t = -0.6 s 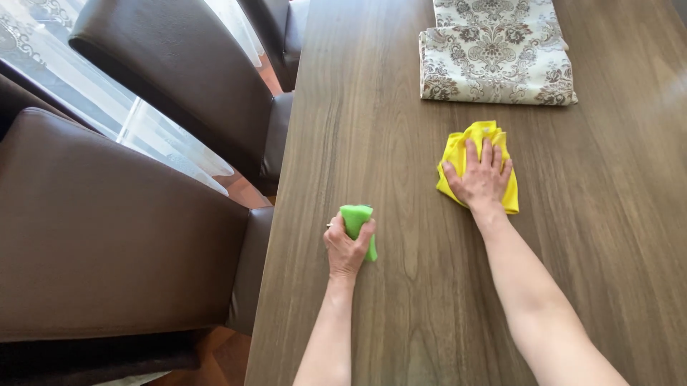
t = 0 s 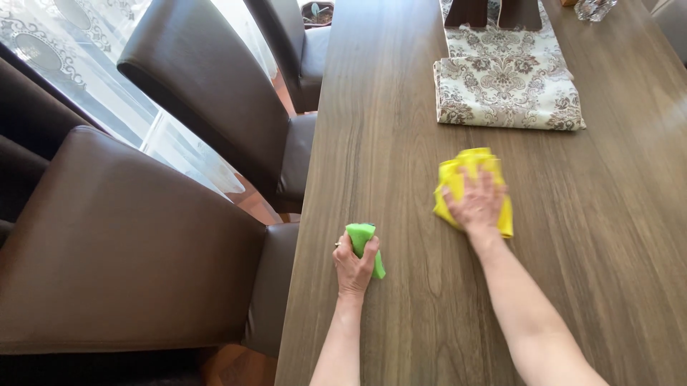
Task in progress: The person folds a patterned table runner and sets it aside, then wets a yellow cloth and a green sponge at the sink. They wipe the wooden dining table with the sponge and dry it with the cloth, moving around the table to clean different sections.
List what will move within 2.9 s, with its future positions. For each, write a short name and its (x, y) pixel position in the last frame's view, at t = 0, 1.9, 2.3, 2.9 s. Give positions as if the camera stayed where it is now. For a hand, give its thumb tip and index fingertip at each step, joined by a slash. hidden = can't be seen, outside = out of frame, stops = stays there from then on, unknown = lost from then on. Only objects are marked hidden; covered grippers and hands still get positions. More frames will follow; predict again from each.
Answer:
yellow cloth: (473, 191) (563, 255) outside (516, 339)
green sponge: (365, 247) outside outside outside
left hand: (375, 239)/(362, 241) outside outside outside
right hand: (438, 190)/(452, 170) (536, 240)/(558, 228) outside/(352, 385) (482, 328)/(502, 304)

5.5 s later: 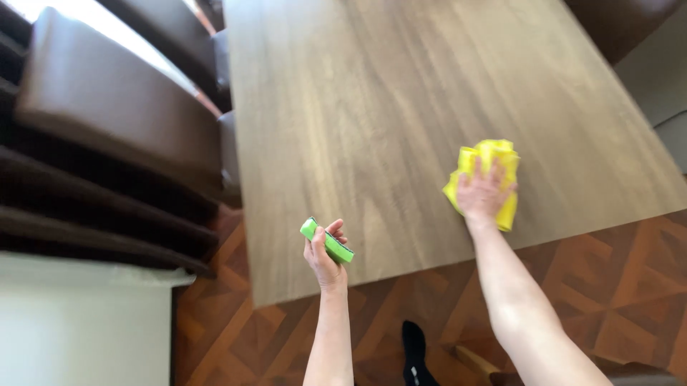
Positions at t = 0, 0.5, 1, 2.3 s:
yellow cloth: (484, 181) (285, 235) (375, 216) (665, 188)
green sponge: (326, 240) (241, 307) (246, 319) (548, 241)
left hand: (320, 227)/(324, 226) (231, 295)/(238, 291) (238, 304)/(245, 300) (560, 228)/(555, 230)
right hand: (460, 173)/(475, 157) (270, 251)/(259, 228) (351, 213)/(366, 193) (640, 181)/(656, 168)

